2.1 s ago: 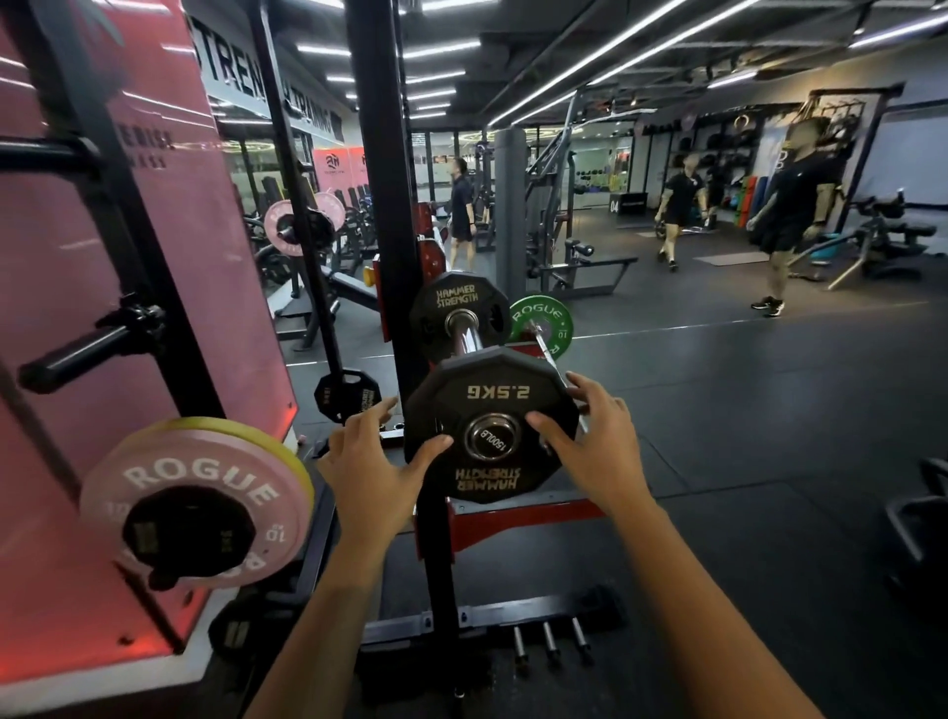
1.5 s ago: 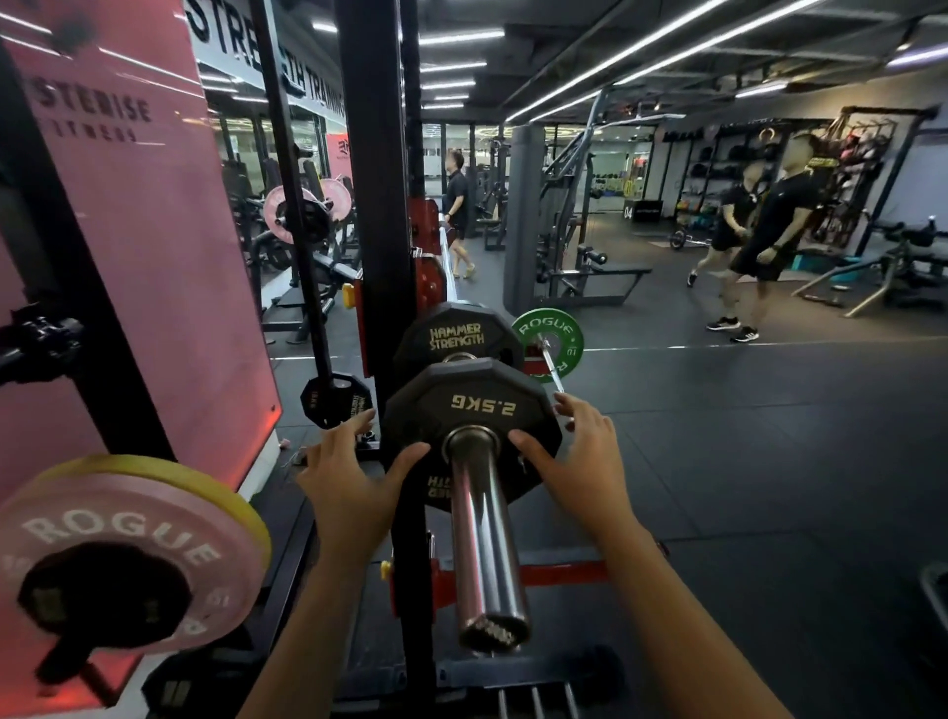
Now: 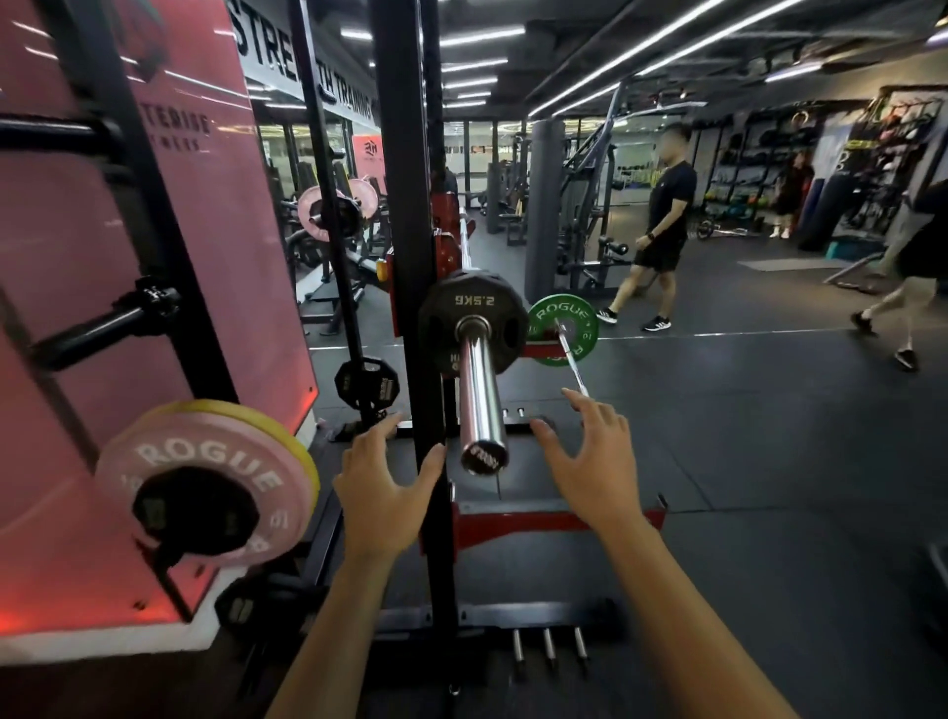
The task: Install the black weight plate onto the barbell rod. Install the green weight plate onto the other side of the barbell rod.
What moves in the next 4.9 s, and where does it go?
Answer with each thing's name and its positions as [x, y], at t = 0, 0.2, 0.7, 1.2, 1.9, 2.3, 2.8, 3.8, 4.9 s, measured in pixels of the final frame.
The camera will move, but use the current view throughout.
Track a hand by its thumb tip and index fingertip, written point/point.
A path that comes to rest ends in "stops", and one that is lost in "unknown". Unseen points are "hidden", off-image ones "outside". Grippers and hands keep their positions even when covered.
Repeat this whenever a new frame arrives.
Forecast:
left hand: [438, 452]/[407, 420] [431, 501]/[403, 460] [553, 610]/[511, 537] outside/[916, 500] outside/[926, 361] [940, 316]/[892, 298] [912, 278]/[871, 269] [749, 239]/[728, 235] [631, 228]/[617, 228]
right hand: [539, 425]/[567, 391] [550, 466]/[580, 423] [672, 577]/[713, 513] outside outside outside [937, 274]/[937, 262] [756, 241]/[757, 234] [638, 228]/[639, 225]

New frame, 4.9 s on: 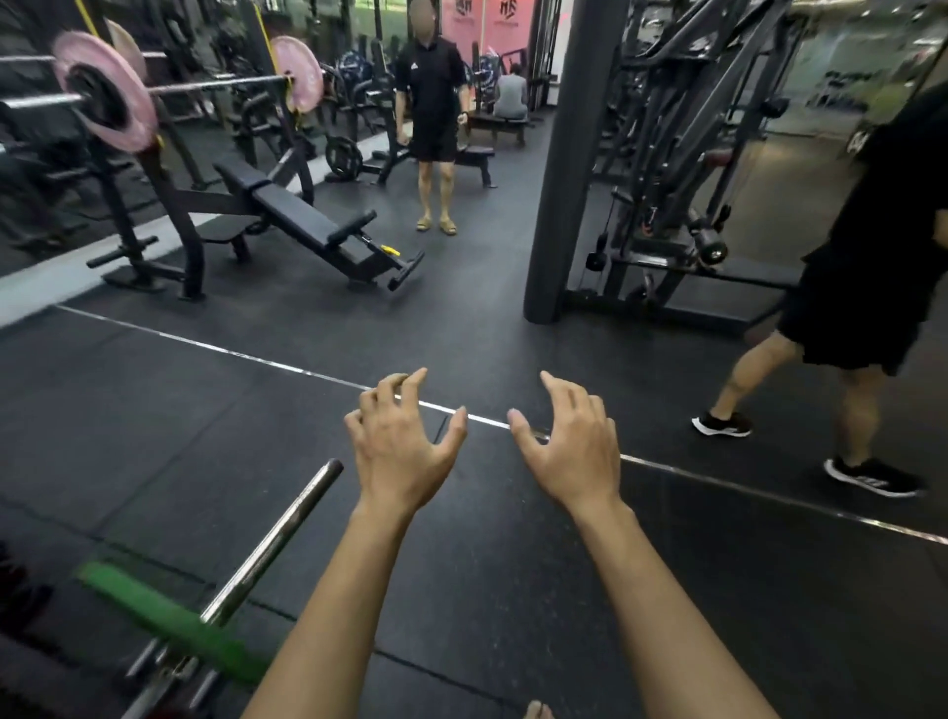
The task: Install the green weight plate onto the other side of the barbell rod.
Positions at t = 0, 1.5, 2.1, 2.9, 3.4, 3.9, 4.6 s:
left hand: [461, 408]/[421, 373] [253, 179]/[218, 180] [110, 159]/[72, 161] outside outside outside outside
right hand: [513, 411]/[547, 374] [266, 177]/[259, 167] [128, 160]/[113, 150] outside outside outside outside

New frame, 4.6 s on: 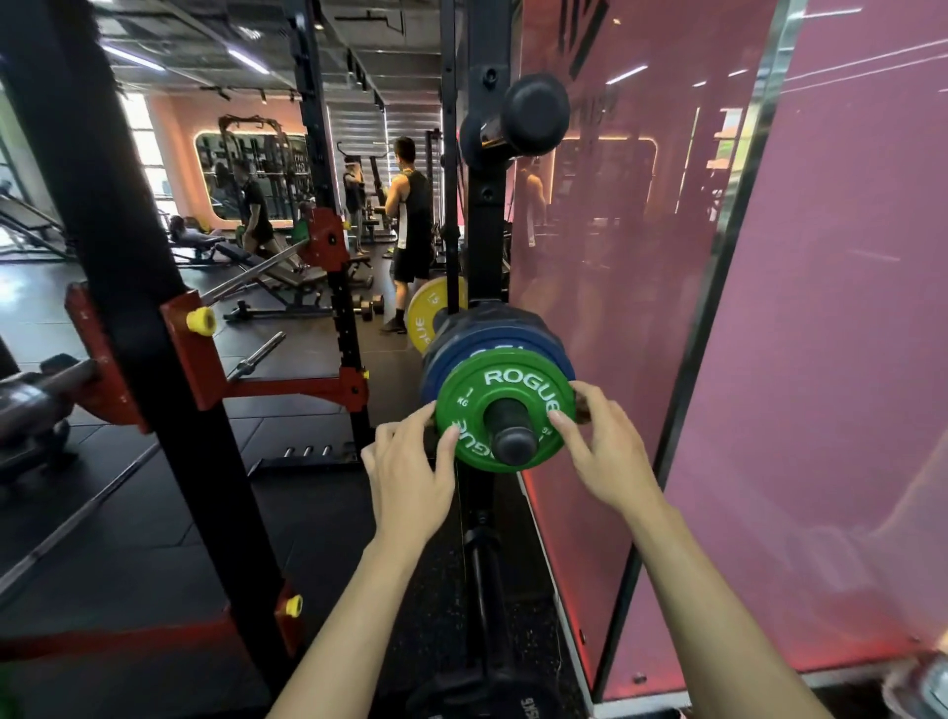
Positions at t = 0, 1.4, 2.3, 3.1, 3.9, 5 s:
small green Rogue weight plate: [507, 411] outside outside outside outside [42, 405]
left hand: [453, 427]/[437, 405] outside outside outside outside outside
right hand: [557, 413]/[567, 388] outside outside outside outside outside/[65, 414]

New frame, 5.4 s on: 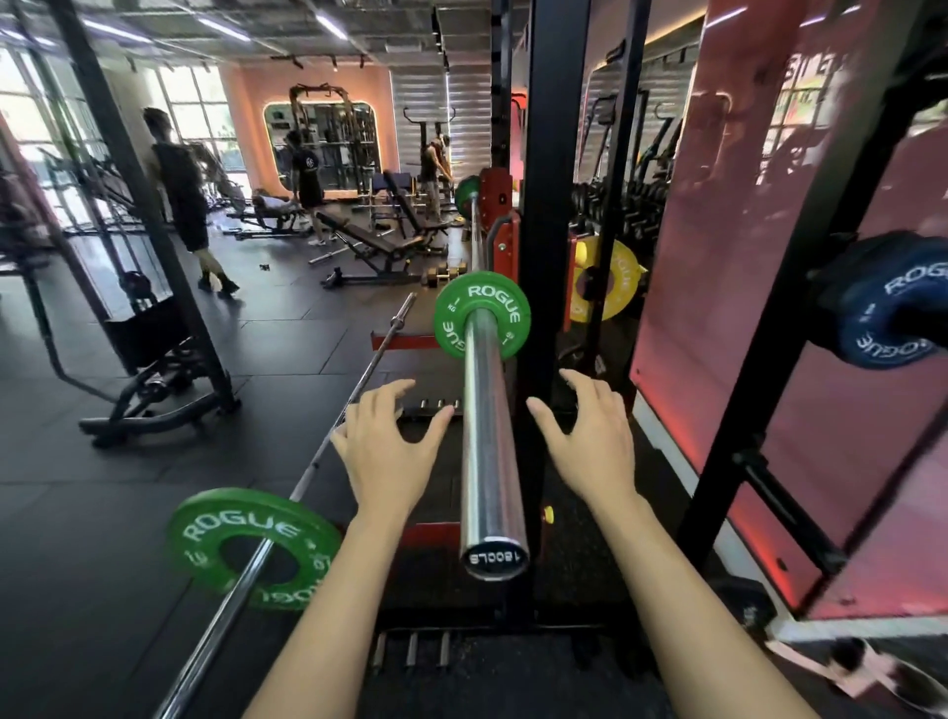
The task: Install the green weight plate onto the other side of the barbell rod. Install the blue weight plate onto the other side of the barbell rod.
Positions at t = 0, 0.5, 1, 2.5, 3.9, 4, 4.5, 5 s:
blue Rogue weight plate: [899, 307] [899, 307] [899, 307] [899, 307] outside outside outside outside
left hand: [447, 407]/[413, 387] [379, 577]/[359, 533] outside/[486, 662] [938, 341]/[882, 321] [941, 377]/[936, 371] outside/[944, 396] outside outside
right hand: [537, 398]/[567, 371] [568, 566]/[606, 497] outside/[814, 617] outside outside outside outside outside

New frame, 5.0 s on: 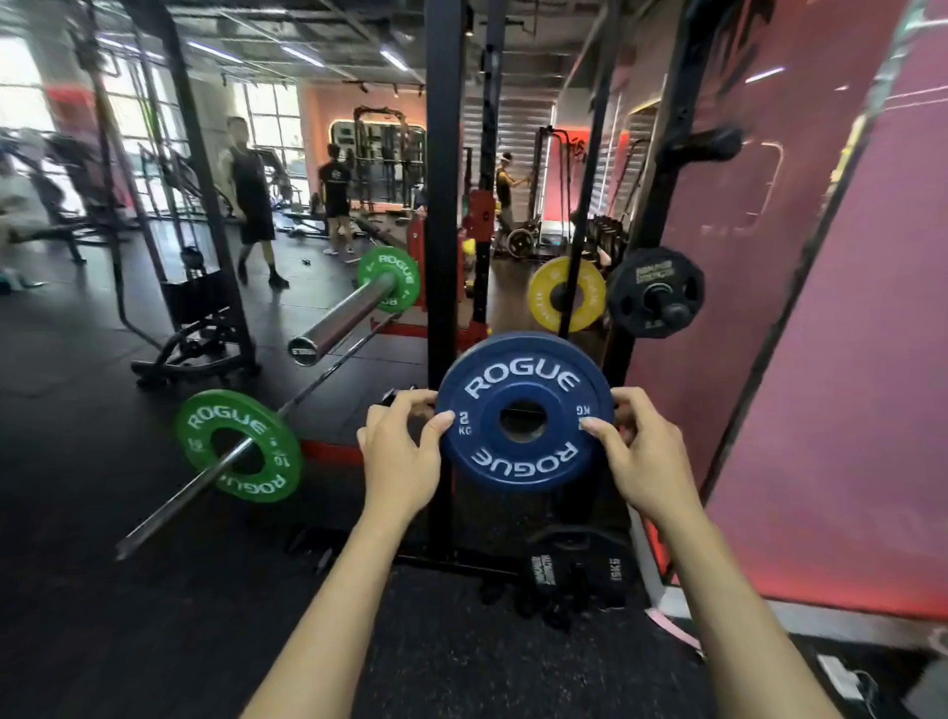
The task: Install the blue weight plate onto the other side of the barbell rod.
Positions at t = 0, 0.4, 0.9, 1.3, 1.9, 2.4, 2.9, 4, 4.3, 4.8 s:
blue Rogue weight plate: [523, 415] [317, 401] [271, 352] [298, 351] [337, 316] [362, 294] [378, 280] stops
left hand: [447, 411]/[439, 398] [235, 403]/[227, 390] [211, 345]/[208, 333] [244, 343]/[241, 331] [292, 311]/[288, 303] [324, 293]/[313, 285] [344, 278]/[329, 273] [305, 288]/[291, 282] [257, 316]/[244, 308] [340, 343]/[331, 329]
right hand: [585, 420]/[600, 404] [375, 403]/[390, 388] [311, 357]/[329, 346] [334, 355]/[349, 343] [369, 319]/[384, 310] [390, 293]/[409, 285] [402, 277]/[426, 271] [376, 294]/[397, 285] [341, 330]/[368, 316] [415, 366]/[446, 347]

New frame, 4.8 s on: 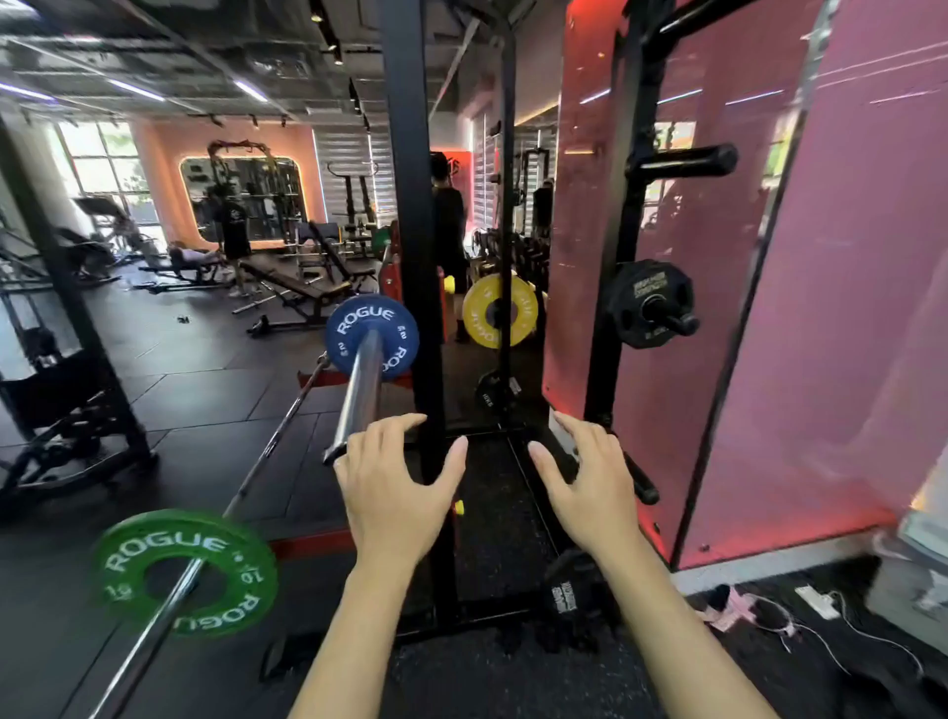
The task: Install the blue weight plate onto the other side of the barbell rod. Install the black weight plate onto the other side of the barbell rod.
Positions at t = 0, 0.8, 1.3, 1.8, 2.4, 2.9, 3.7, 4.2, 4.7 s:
black 2.5 kg weight plate: [650, 304] [650, 304] [650, 304] [641, 308] [687, 338] [719, 363] [562, 496] [355, 488] [363, 459]
left hand: [459, 442]/[426, 423] [677, 369]/[653, 363] [635, 313]/[611, 305] [626, 313]/[611, 305] [663, 335]/[653, 317] [684, 358]/[675, 338] [491, 516]/[472, 488] [259, 500]/[238, 472] [276, 459]/[264, 439]
right hand: [538, 445]/[556, 413] [770, 367]/[777, 353] [715, 305]/[723, 295] [683, 299]/[686, 287] [737, 332]/[743, 319] [781, 361]/[790, 348] [623, 487]/[634, 461] [411, 476]/[436, 451] [411, 446]/[435, 425]

